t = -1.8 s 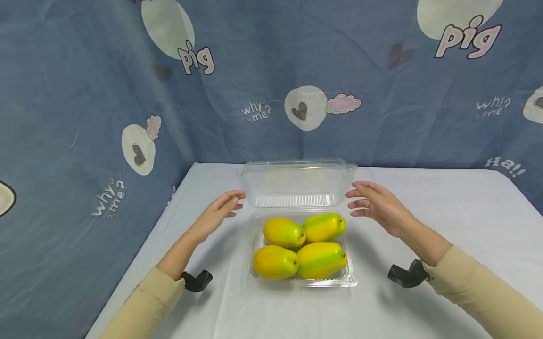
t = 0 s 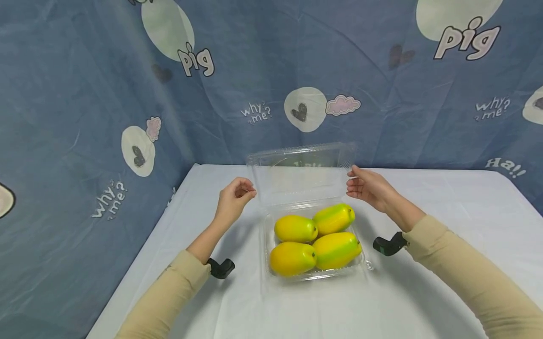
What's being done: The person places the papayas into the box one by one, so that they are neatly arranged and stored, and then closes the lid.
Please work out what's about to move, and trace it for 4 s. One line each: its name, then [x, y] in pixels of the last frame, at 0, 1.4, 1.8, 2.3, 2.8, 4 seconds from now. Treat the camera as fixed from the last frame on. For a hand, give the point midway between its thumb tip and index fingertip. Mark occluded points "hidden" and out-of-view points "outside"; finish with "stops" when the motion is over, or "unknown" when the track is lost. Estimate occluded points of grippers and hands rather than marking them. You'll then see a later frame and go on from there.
clear plastic clamshell box: [309, 215] [312, 230] stops
left hand: [248, 190] [248, 218] [251, 231] [253, 246] [256, 242] [255, 257]
right hand: [340, 171] [347, 202] [349, 214] [351, 229] [352, 239] [346, 261]

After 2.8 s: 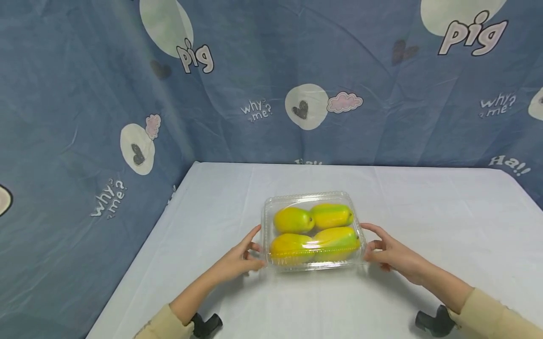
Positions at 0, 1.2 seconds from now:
left hand: [256, 241] [255, 256]
right hand: [353, 239] [347, 261]

